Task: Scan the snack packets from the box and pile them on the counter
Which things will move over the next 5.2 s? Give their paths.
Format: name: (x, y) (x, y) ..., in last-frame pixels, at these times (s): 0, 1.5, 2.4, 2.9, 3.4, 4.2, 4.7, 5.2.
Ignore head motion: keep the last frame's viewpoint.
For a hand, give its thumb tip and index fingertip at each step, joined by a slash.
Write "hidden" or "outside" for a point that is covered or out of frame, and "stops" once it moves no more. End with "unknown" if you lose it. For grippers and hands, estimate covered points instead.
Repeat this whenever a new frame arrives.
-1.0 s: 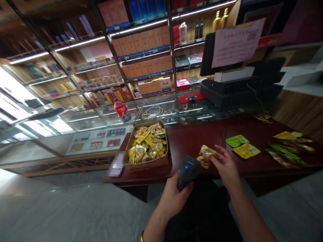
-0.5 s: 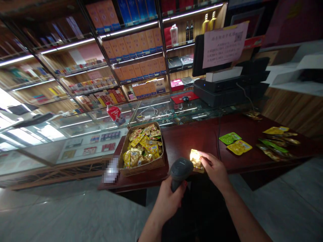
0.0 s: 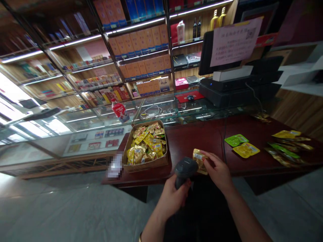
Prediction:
black barcode scanner: (185, 170) (173, 160) (177, 157) (177, 154) (174, 160) (175, 161) (175, 159) (178, 156)
green snack packet: (236, 140) (209, 142) (189, 147) (190, 148) (190, 142) (140, 139) stops
yellow snack packet: (246, 150) (222, 149) (211, 149) (205, 149) (201, 149) (196, 149) (192, 148) (192, 148)
left hand: (190, 181)/(188, 184) (179, 165)/(176, 172) (184, 164)/(182, 167) (184, 161)/(182, 168) (181, 162)/(179, 168) (181, 163)/(180, 168) (182, 166)/(180, 166) (186, 164)/(184, 167)
right hand: (203, 158)/(200, 152) (203, 146)/(207, 143) (191, 150)/(189, 144) (193, 150)/(191, 144) (190, 143)/(192, 135) (198, 149)/(202, 146) (195, 151)/(195, 146) (195, 151)/(195, 146)

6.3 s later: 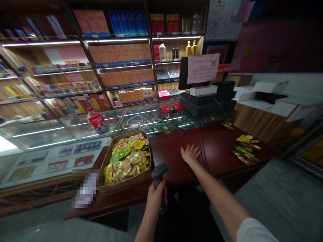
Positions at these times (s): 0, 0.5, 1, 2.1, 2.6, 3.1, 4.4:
black barcode scanner: (159, 174) (167, 169) (171, 169) hidden hidden (168, 163) (158, 172)
gold snack packet: (228, 125) (228, 125) (228, 125) (228, 125) (218, 125) (200, 139) (171, 158)
long yellow snack packet: (245, 138) (245, 138) (245, 138) (245, 138) (245, 138) (210, 151) (221, 153)
bunch of gold snack packets: (243, 157) (241, 156) (240, 155) (208, 159) stops
green snack packet: (245, 152) (241, 150) (238, 149) (203, 151) stops
left hand: (166, 178)/(164, 185) (173, 175)/(172, 182) (177, 175)/(175, 184) unknown
right hand: (181, 147)/(185, 142) (234, 140)/(243, 137) (238, 140)/(238, 139) (224, 126)/(229, 123) (216, 128)/(217, 127) (201, 139)/(202, 136) (175, 162)/(172, 162)

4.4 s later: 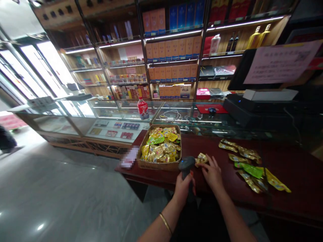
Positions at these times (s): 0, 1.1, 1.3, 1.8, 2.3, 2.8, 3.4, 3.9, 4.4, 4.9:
black barcode scanner: (187, 166) (189, 168) (188, 167) (172, 170) (173, 168) (186, 173) (180, 170) (186, 177) (184, 177) (185, 175)
gold snack packet: (201, 159) (201, 160) (201, 161) (185, 137) hidden hidden hidden hidden hidden hidden
gold snack packet: (238, 159) (238, 159) (238, 159) (238, 159) (238, 159) (238, 159) (238, 159) (236, 158) (205, 167) (205, 168)
left hand: (193, 172)/(192, 174) (194, 178)/(190, 181) (193, 178)/(190, 180) (178, 179)/(177, 178) (174, 181)/(177, 173) (131, 153)/(134, 150) (186, 189)/(183, 178) (191, 191)/(191, 194) (193, 190)/(187, 194) (193, 189)/(188, 189)
right hand: (204, 165)/(200, 163) (202, 165)/(200, 153) (201, 165)/(200, 153) (184, 140)/(190, 130) (177, 188)/(174, 178) (188, 195)/(188, 184) (190, 190)/(184, 178) (227, 161)/(224, 155) (207, 166)/(207, 160) (207, 169)/(203, 165)

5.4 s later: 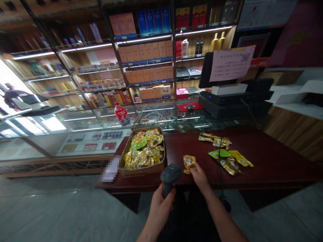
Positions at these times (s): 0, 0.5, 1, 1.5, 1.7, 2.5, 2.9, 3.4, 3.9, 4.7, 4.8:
black barcode scanner: (171, 175) (158, 180) (158, 180) (165, 178) (166, 179) (176, 166) (176, 167) (174, 165) (174, 168) (170, 167) (170, 168)
gold snack packet: (189, 163) (155, 149) hidden hidden hidden hidden hidden hidden hidden hidden hidden
gold snack packet: (205, 138) (205, 138) (205, 138) (191, 149) (186, 155) (188, 158) (189, 158) (190, 158) (194, 158) hidden hidden
left hand: (178, 187)/(175, 188) (166, 190)/(165, 189) (164, 190)/(164, 189) (172, 189)/(171, 189) (175, 190)/(172, 189) (182, 174)/(179, 174) (180, 176)/(179, 177) (179, 174)/(177, 174) (179, 174)/(177, 175) (174, 173)/(175, 177) (175, 173)/(175, 177)
right hand: (189, 167)/(187, 161) (152, 152)/(152, 148) (181, 148)/(181, 142) (190, 151)/(191, 147) (189, 158)/(187, 152) (191, 165)/(188, 157) (190, 161)/(190, 156) (190, 162)/(191, 157) (193, 159)/(196, 152) (198, 132)/(201, 130) (201, 132)/(204, 129)

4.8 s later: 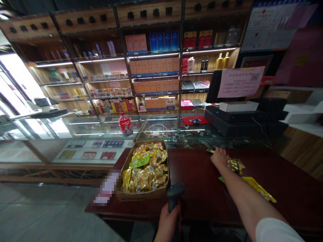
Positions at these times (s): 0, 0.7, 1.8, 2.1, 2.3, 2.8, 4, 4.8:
black barcode scanner: (175, 193) (175, 195) (178, 187) (176, 188) (175, 188) (180, 188) (183, 192) (181, 189)
gold snack packet: (211, 151) (193, 180) (190, 162) (156, 147) (148, 150) hidden hidden hidden
gold snack packet: (232, 165) (232, 165) (232, 165) (232, 165) (232, 165) (229, 164) (201, 178) (181, 158)
left hand: (181, 203)/(180, 206) (181, 203)/(180, 202) (183, 197)/(181, 198) (184, 197)/(182, 197) (183, 197)/(182, 197) (183, 199)/(181, 199) (188, 205)/(186, 204) (186, 200)/(183, 200)
right hand: (210, 150)/(213, 147) (198, 185)/(198, 175) (192, 163)/(193, 160) (154, 146)/(156, 144) (151, 146)/(153, 144) (217, 164)/(221, 163) (208, 182)/(205, 171) (184, 157)/(185, 151)

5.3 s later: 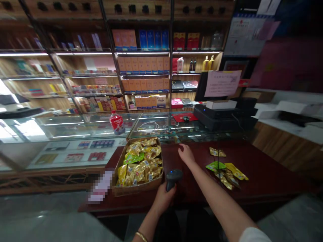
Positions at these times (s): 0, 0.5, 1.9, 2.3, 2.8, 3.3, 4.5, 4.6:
green snack packet: (216, 166) (216, 166) (216, 166) (216, 166) (216, 166) (193, 170) (197, 169) (195, 165)
gold snack packet: (218, 153) (200, 156) (192, 166) (184, 158) hidden hidden hidden hidden
right hand: (178, 148)/(180, 145) (191, 164)/(192, 158) (195, 168)/(194, 162) (190, 155)/(190, 154) (172, 150)/(173, 147) (192, 173)/(189, 171) (197, 169)/(204, 161) (194, 165)/(200, 156)

